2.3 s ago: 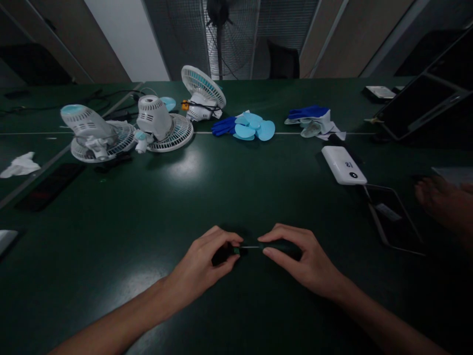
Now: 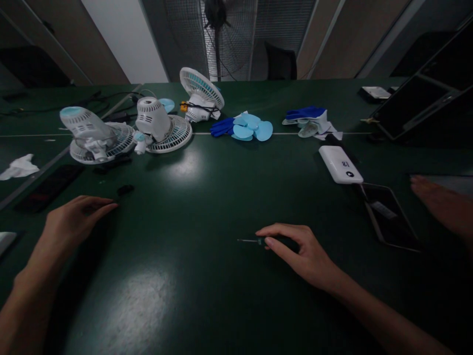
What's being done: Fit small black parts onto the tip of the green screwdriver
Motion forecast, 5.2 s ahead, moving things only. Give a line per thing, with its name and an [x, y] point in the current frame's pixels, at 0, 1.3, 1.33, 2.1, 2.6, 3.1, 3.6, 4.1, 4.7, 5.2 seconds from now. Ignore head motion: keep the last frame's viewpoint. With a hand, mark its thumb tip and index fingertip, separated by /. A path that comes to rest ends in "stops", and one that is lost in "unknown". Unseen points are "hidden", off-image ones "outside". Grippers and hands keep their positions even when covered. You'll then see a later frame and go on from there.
small black part: [126, 189] [124, 188] [124, 188] [122, 188] [124, 188] [186, 212] [232, 245] [232, 247] [234, 255] [126, 187]
left hand: [115, 208]/[111, 205] [126, 193]/[121, 184] [126, 193]/[120, 184] [123, 193]/[118, 186] [125, 191]/[120, 184] [184, 215]/[184, 212] [231, 250]/[238, 237] [229, 254]/[239, 237] [223, 261]/[239, 248] [126, 195]/[124, 180]
right hand: [268, 241]/[257, 235] [266, 242]/[256, 237] [266, 243]/[256, 237] [265, 245]/[255, 237] [261, 250]/[254, 237] [263, 248]/[257, 235] [267, 252]/[261, 245] [265, 252]/[258, 246] [268, 245]/[262, 242] [268, 246]/[262, 241]

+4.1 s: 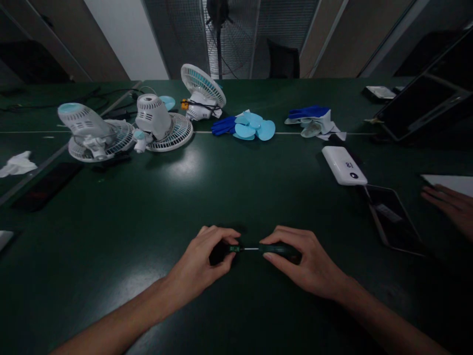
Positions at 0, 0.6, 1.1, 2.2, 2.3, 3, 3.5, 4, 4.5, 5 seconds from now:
small black part: [234, 248] [235, 257] [125, 186] [124, 187] [124, 187] [120, 187] [117, 187] [133, 191] [234, 246] [233, 246]
left hand: [231, 256]/[240, 239] [224, 263]/[241, 250] [126, 194]/[123, 178] [123, 193]/[117, 185] [122, 192]/[116, 185] [122, 190]/[116, 184] [119, 192]/[113, 186] [134, 194]/[130, 190] [235, 250]/[238, 250] [232, 253]/[241, 243]

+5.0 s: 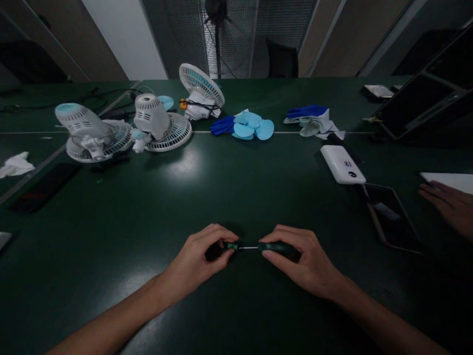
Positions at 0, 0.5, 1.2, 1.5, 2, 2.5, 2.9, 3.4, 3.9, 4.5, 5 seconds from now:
small black part: [232, 246] [232, 247] [216, 238] [118, 187] [109, 189] [109, 191] [109, 191] [109, 189] [111, 188] [111, 189] [216, 229]
left hand: [231, 252]/[239, 242] [227, 254]/[240, 240] [204, 243]/[217, 232] [121, 197]/[120, 186] [107, 199]/[103, 187] [100, 208]/[92, 206] [102, 193]/[94, 187] [111, 190]/[105, 184] [112, 190]/[105, 185] [114, 190]/[107, 185] [213, 232]/[215, 223]

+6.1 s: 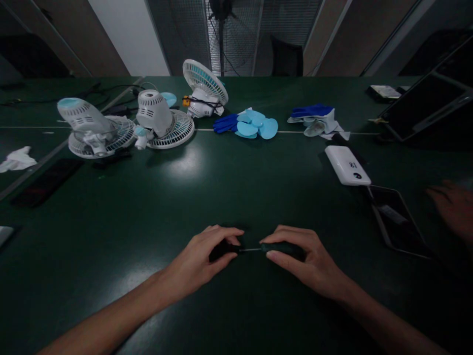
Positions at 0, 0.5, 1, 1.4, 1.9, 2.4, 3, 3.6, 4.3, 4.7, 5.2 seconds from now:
small black part: [233, 249] [221, 255] [109, 189] stops
left hand: [232, 256]/[244, 234] [205, 261]/[225, 250] [112, 197]/[110, 184] [96, 205]/[93, 202] [90, 194]/[85, 186] [91, 187]/[85, 179] [90, 192]/[86, 185] [86, 191]/[86, 186] [91, 190]/[80, 185] [112, 189]/[105, 184] [107, 189]/[100, 186]

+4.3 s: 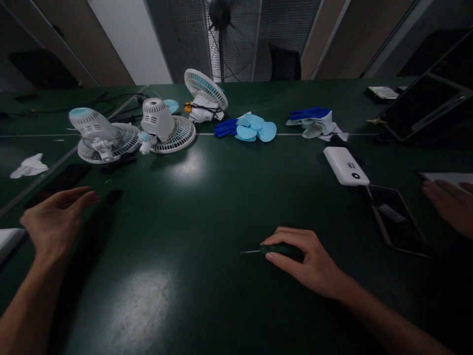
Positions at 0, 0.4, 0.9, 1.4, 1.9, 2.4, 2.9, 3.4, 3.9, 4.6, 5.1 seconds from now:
small black part: [114, 196] [115, 194] [113, 195] [117, 195] [119, 195] [120, 193] [120, 194] [173, 205] [236, 245] [238, 250] [195, 210]
left hand: [98, 193]/[88, 189] [117, 192]/[111, 187] [113, 192]/[107, 190] [117, 195]/[110, 191] [118, 197]/[110, 192] [122, 195]/[115, 189] [121, 196]/[114, 190] [168, 213]/[172, 205] [230, 252]/[244, 229] [231, 256]/[244, 232] [183, 219]/[192, 206]

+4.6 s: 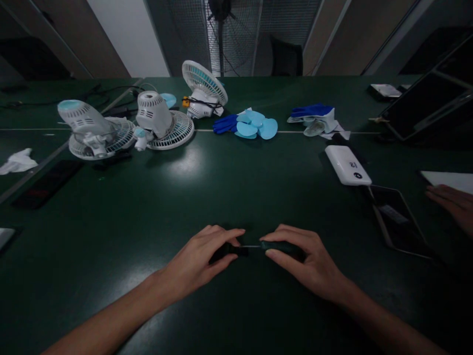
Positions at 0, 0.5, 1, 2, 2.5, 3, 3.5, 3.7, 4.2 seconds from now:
small black part: [238, 251] [194, 210] [111, 189] stops
left hand: [231, 257]/[244, 233] [182, 219]/[191, 206] [106, 196]/[100, 179] [92, 193]/[88, 183] [94, 191]/[87, 187] [101, 192]/[91, 184] [114, 192]/[109, 183] stops

